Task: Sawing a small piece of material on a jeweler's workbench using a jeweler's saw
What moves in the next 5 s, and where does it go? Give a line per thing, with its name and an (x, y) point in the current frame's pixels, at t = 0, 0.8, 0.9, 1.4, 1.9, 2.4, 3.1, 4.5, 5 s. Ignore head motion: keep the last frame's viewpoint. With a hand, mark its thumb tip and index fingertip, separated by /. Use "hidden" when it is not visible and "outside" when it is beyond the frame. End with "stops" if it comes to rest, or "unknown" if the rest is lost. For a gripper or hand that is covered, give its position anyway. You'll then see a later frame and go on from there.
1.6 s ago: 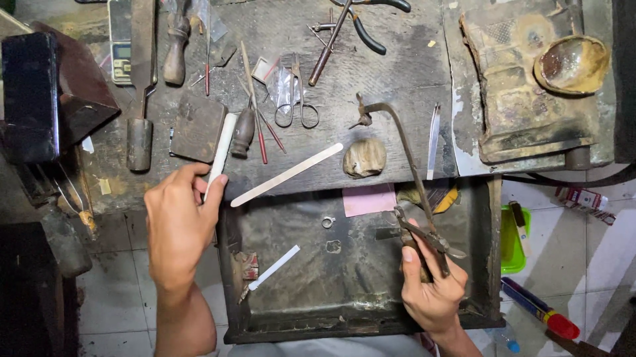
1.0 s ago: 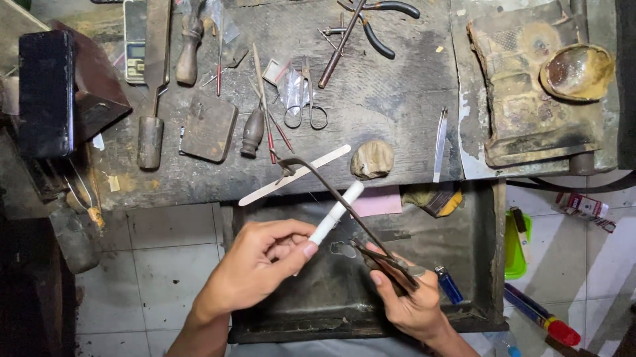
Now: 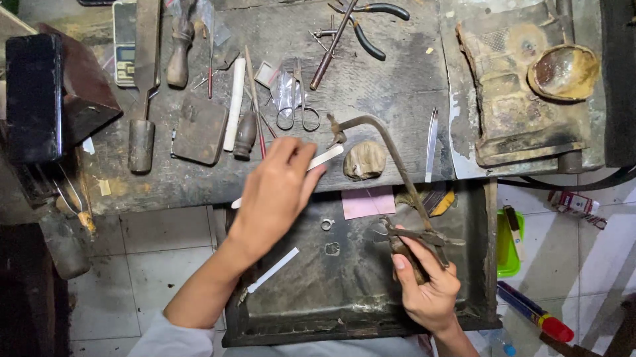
jeweler's saw with wooden handle: (409, 193) (393, 193) (382, 194) (369, 188) (371, 191) (367, 177) (370, 184) (382, 209) (379, 202)
left hand: (323, 170)/(311, 152) (349, 167)/(349, 159) (350, 168)/(347, 165) (352, 169)/(345, 169) (351, 169)/(343, 171) stops
right hand: (398, 259)/(403, 239) (391, 254)/(397, 231) (388, 247)/(387, 241) (381, 233)/(380, 224) (385, 239)/(385, 219) (378, 226)/(377, 205) (380, 228)/(382, 210) (395, 261)/(394, 267) (389, 251)/(388, 258)

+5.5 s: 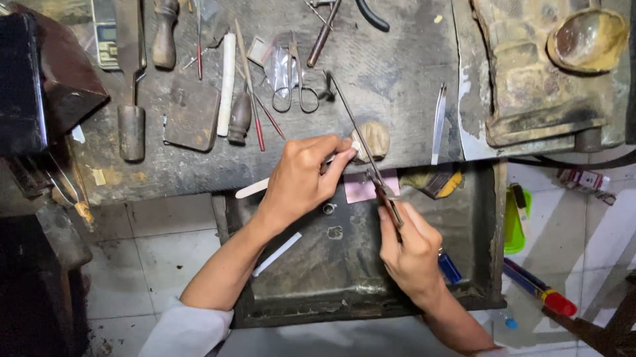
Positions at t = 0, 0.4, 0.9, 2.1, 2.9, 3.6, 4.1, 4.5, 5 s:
right hand: (383, 212)/(379, 203) (384, 213)/(381, 209) (387, 224)/(384, 217) (385, 215)/(384, 195) (383, 212)/(382, 190) (381, 206)/(380, 183) (391, 229)/(389, 210) (389, 228)/(388, 205) (386, 219)/(385, 192)

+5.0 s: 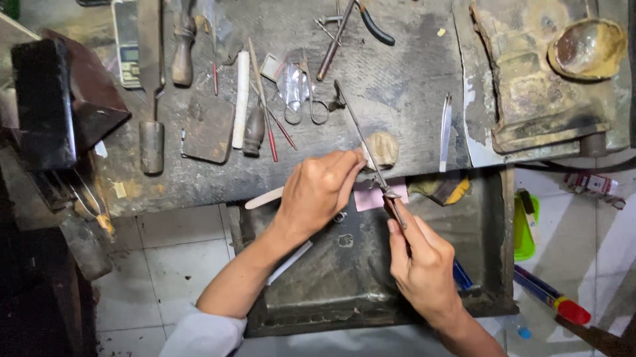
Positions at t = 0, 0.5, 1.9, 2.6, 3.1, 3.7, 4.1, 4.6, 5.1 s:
jeweler's saw with wooden handle: (378, 171) (380, 166) (427, 132) (426, 126) stops
flat wooden popsicle stick: (306, 180) (303, 181) (327, 219) (345, 229) (338, 220) (342, 245) (350, 244) (362, 243) (365, 246)
left hand: (361, 165)/(355, 163) (359, 164)/(354, 164) (356, 198)/(352, 185) (361, 205)/(356, 195) (356, 207)/(351, 198) (355, 231)/(354, 235) (361, 216)/(353, 192) (360, 208)/(342, 178) (368, 213)/(354, 181)
right hand: (395, 226)/(394, 200) (394, 223)/(392, 201) (470, 166)/(471, 145) (373, 167)/(372, 151) (380, 185)/(385, 180) (372, 222)/(368, 215) (371, 215)/(370, 208) (378, 200)/(372, 195) (370, 200)/(361, 193)

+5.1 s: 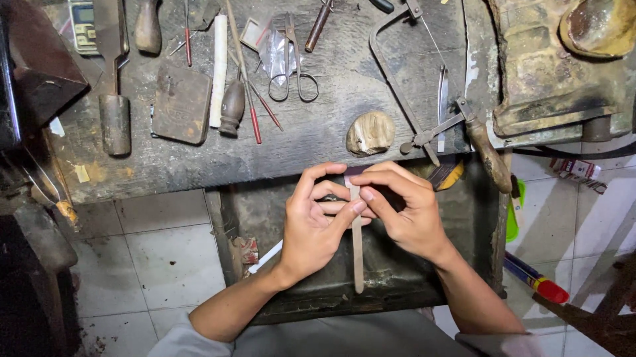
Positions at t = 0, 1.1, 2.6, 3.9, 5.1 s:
jeweler's saw with wooden handle: (424, 107) (424, 107) (365, 158) (379, 151) (381, 145)
flat wooden popsicle stick: (357, 236) (308, 182) (298, 157) stops
left hand: (360, 201)/(345, 166) (354, 162)/(353, 131) (353, 139)/(346, 145) (358, 143)/(353, 139) (357, 143)/(353, 135)
right hand: (363, 187)/(354, 179) (468, 154)/(493, 125) (389, 203)/(383, 180) (393, 203)/(389, 183) (396, 200)/(388, 218)

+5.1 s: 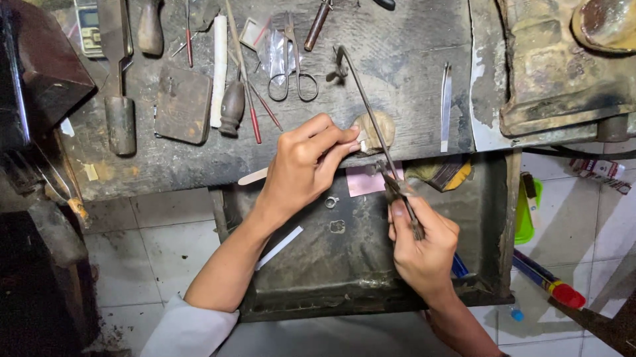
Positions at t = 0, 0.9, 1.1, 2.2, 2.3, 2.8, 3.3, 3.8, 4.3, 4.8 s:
jeweler's saw with wooden handle: (383, 147) (389, 173) (385, 151) (380, 138) (381, 148) (435, 149) (422, 123) (422, 124) (428, 125) (389, 147)
flat wooden popsicle stick: (298, 161) (297, 158) (299, 159) (296, 156) (296, 155) (315, 177) (350, 227) (358, 234) (323, 218) (313, 154)
left hand: (358, 144)/(354, 136) (354, 142)/(357, 143) (357, 141)/(359, 140) (357, 145)/(353, 137) (356, 146)/(352, 138) (342, 158)/(351, 142) (354, 200)/(345, 156) (358, 205)/(358, 170) (355, 194)/(355, 174) (373, 143)/(373, 137)
right hand: (398, 202)/(390, 220) (404, 223)/(397, 208) (396, 204)/(391, 189) (390, 196)/(382, 196) (390, 203)/(383, 216) (462, 203)/(474, 186) (470, 162)/(472, 149) (469, 163)/(472, 149) (475, 176)/(483, 159) (427, 197)/(423, 179)

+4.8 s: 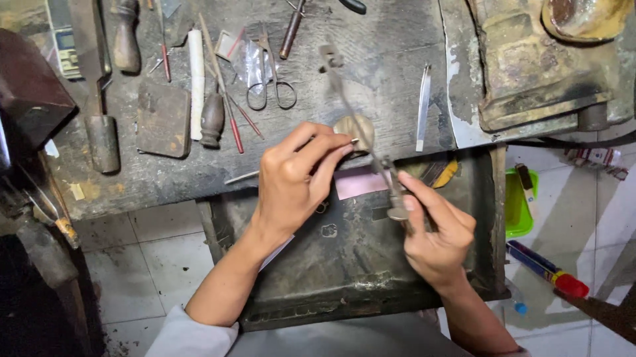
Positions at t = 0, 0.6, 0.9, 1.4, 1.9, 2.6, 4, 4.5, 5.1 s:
jeweler's saw with wooden handle: (370, 149) (367, 158) (370, 159) (372, 149) (380, 151) (384, 157) (397, 119) stops
flat wooden popsicle stick: (291, 161) (289, 158) (289, 161) (288, 161) (289, 161) (288, 161) (336, 248) (339, 237) (333, 236)
left hand: (350, 146)/(350, 140) (346, 143)/(346, 142) (346, 147)/(342, 148) (344, 146)/(340, 151) (344, 145)/(341, 147) (347, 145)/(344, 144) (337, 217)/(338, 188) (328, 205)/(320, 178) (329, 204)/(335, 201)
right hand: (410, 196)/(405, 179) (392, 212)/(389, 187) (392, 218)/(395, 194) (386, 206)/(383, 187) (393, 208)/(391, 188) (394, 212)/(388, 196) (448, 189)/(453, 202) (364, 203)/(360, 201) (348, 216)/(341, 207)

